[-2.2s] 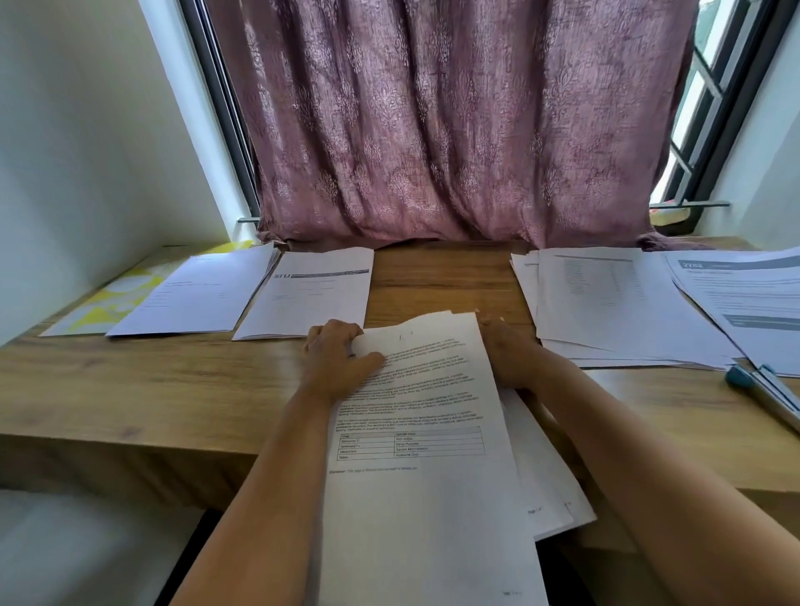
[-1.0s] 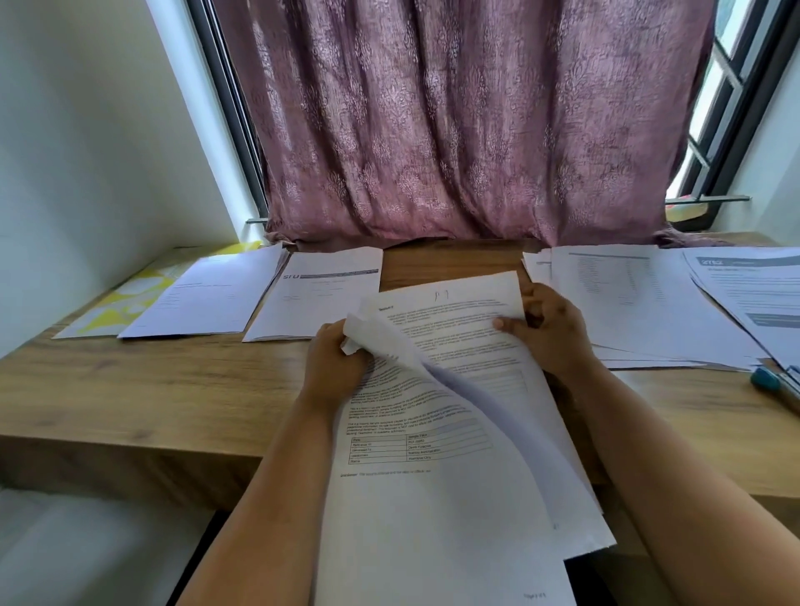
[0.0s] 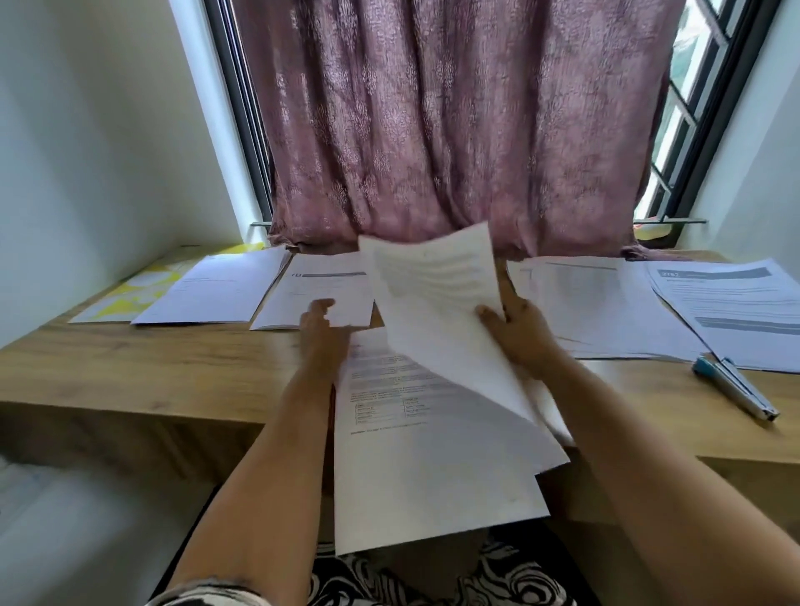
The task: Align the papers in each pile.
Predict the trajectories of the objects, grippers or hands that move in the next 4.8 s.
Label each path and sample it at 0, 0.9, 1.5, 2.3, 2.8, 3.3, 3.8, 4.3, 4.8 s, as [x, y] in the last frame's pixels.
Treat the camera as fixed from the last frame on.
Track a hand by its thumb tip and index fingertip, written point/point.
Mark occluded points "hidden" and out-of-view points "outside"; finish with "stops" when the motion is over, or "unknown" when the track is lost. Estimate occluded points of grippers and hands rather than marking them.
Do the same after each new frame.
stack of printed text pages: [438, 406] [457, 339] [477, 263] [453, 286] [445, 292] stops
teal and silver stapler: [735, 387] [735, 387] [735, 387] [735, 387] [735, 387] [722, 384] outside stops
left hand: [348, 328]/[333, 302] [396, 320]/[358, 289] [420, 290]/[402, 270] [408, 336]/[391, 313] [400, 319]/[391, 307] [585, 344]/[571, 324] [580, 311]/[531, 292] [560, 301]/[528, 294] [556, 304]/[533, 292]
right hand: [478, 306]/[488, 296] [502, 279]/[512, 263] [536, 293]/[546, 276] [515, 326]/[521, 316] [497, 317]/[503, 310] [734, 385]/[734, 361] [662, 323]/[674, 311] [632, 311]/[668, 298] [638, 318]/[650, 316]

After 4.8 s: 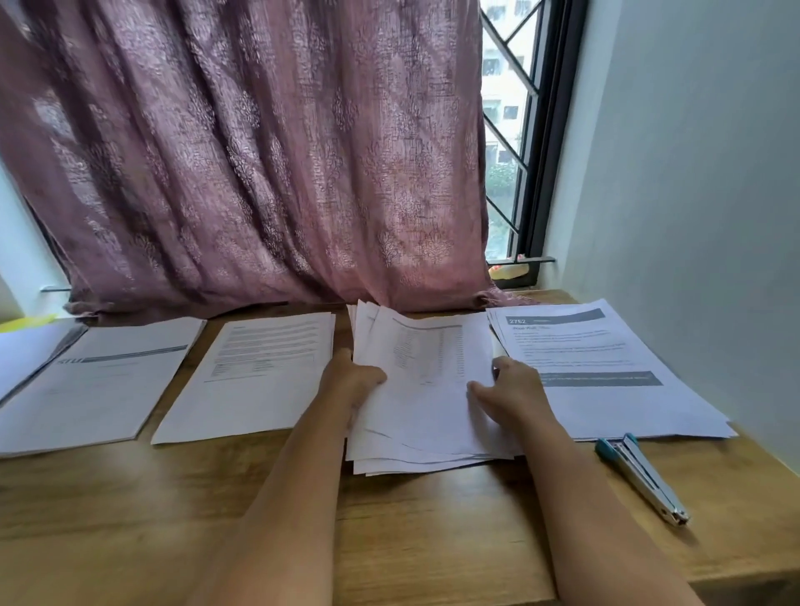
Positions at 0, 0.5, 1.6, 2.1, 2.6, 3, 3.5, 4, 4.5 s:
stack of pages with printed tables: [425, 387] [353, 403] [191, 412] [174, 578] [226, 547] [237, 548] [232, 554] [225, 562] [241, 558]
left hand: [384, 374]/[363, 360] [298, 418]/[261, 367] [93, 500]/[80, 459] [98, 595]/[99, 547] [247, 458]/[266, 436] [260, 442]/[256, 396] [244, 436]/[246, 438] [240, 436]/[231, 434] [218, 442]/[228, 448]
right hand: [473, 382]/[489, 376] [425, 392]/[445, 364] [308, 473]/[327, 428] [258, 548]/[250, 472] [281, 438]/[287, 425] [291, 440]/[278, 411] [341, 391]/[333, 379] [283, 454]/[259, 414] [300, 428]/[315, 388]

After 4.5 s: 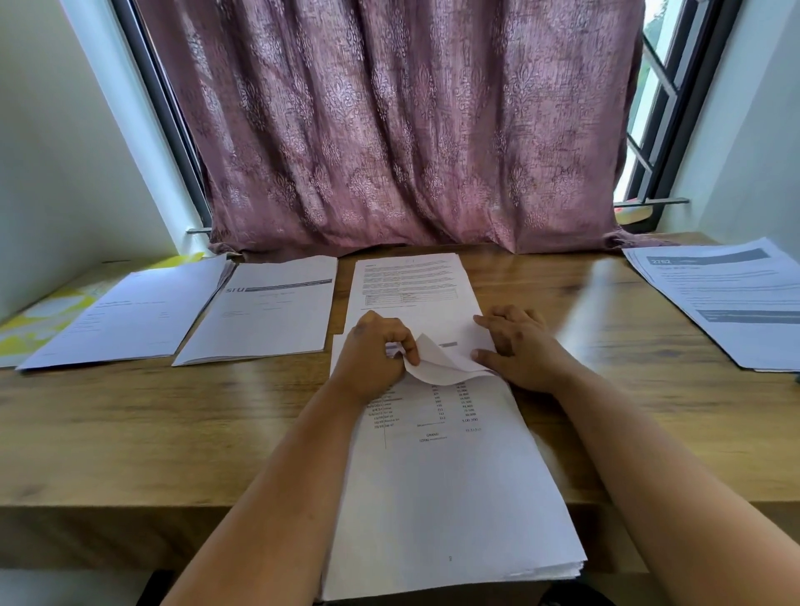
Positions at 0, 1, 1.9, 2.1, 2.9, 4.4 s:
left hand: [402, 357]/[417, 362] [429, 357]/[424, 334] [423, 358]/[419, 355] [420, 346]/[412, 341] [404, 344]/[402, 347] [408, 321]/[411, 314]
right hand: [474, 349]/[476, 316] [473, 360]/[487, 314] [464, 360]/[447, 338] [479, 359]/[470, 319] [471, 358]/[465, 325] [540, 345]/[540, 331]

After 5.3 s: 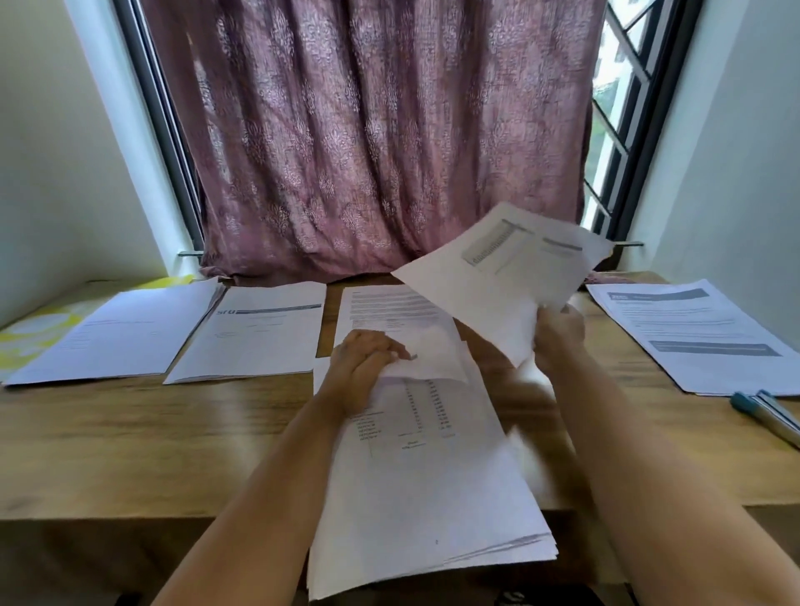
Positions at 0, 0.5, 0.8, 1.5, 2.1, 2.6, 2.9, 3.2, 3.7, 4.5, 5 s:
stack of pages with printed tables: [422, 456] [418, 472] [414, 470] [419, 442] [416, 485] [413, 459] [399, 487] [399, 502] [411, 494] [411, 489] [412, 485]
left hand: [390, 353]/[409, 358] [405, 352]/[410, 342] [415, 350]/[407, 338] [420, 290]/[413, 291] [417, 386]/[401, 373] [249, 316]/[317, 336] [344, 391]/[312, 335] [402, 375]/[386, 319] [398, 373]/[402, 358] [403, 377]/[402, 356] [407, 374]/[399, 350]
right hand: [538, 306]/[533, 302] [561, 321]/[560, 316] [563, 320]/[560, 314] [483, 314]/[468, 322] [524, 251]/[519, 251] [461, 349]/[457, 337] [439, 445]/[449, 393] [439, 452]/[441, 427] [448, 367]/[456, 344] [456, 368]/[483, 319] [456, 358]/[474, 320]

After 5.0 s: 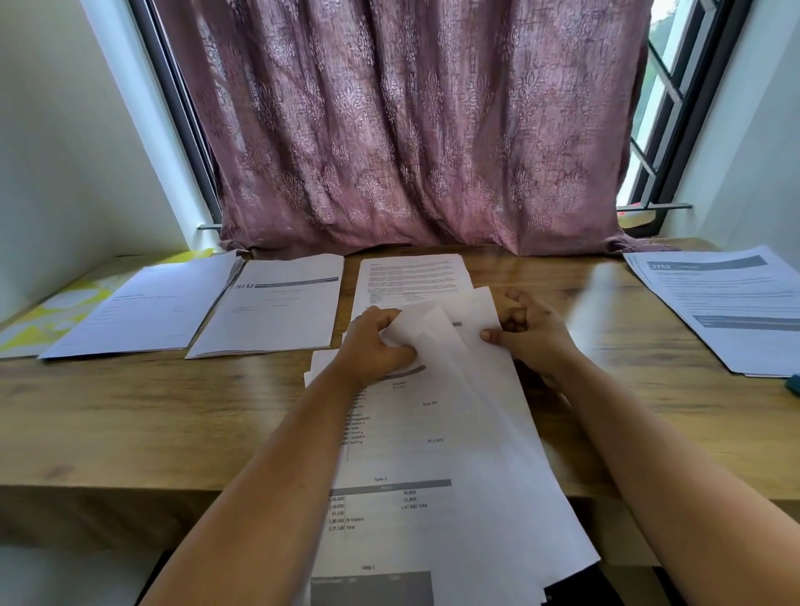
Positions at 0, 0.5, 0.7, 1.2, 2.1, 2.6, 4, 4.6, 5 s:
stack of pages with printed tables: [431, 462] [430, 464] [423, 468] [408, 442] [425, 457] [423, 457] [427, 460] [410, 459] [420, 463]
left hand: [427, 351]/[418, 325] [421, 348]/[413, 337] [409, 343]/[407, 345] [366, 287]/[377, 265] [386, 339]/[394, 347] [395, 345]/[395, 344] [375, 322]/[369, 334] [377, 323]/[388, 332] [390, 347]/[394, 333]
right hand: [479, 334]/[500, 293] [540, 336]/[549, 327] [640, 209]/[639, 206] [510, 331]/[500, 321] [471, 348]/[470, 323] [471, 338]/[492, 301] [577, 250]/[562, 235] [450, 400]/[438, 381] [480, 335]/[483, 318]

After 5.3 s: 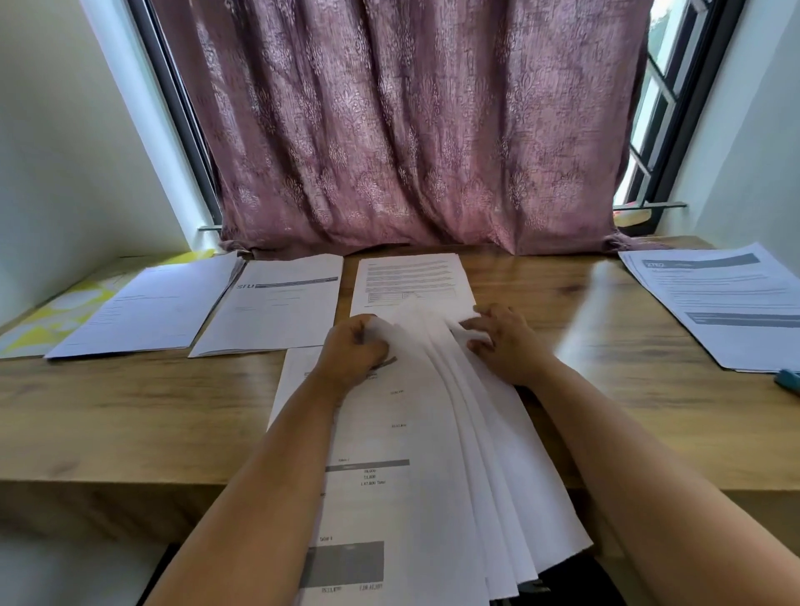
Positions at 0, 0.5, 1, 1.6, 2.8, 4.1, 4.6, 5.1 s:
stack of pages with printed tables: [419, 460] [418, 460] [416, 458] [410, 463] [417, 458] [388, 505] [409, 477] [423, 476]
left hand: [385, 345]/[394, 335] [385, 344]/[386, 341] [387, 347]/[392, 326] [375, 336]/[371, 336] [364, 342]/[379, 336] [293, 294]/[304, 310] [351, 353]/[360, 343] [374, 356]/[385, 350]
right hand: [468, 340]/[459, 321] [469, 334]/[486, 297] [469, 376]/[471, 357] [558, 212]/[565, 197] [460, 342]/[463, 321] [486, 222]/[495, 209] [446, 408]/[458, 349] [462, 344]/[460, 318]

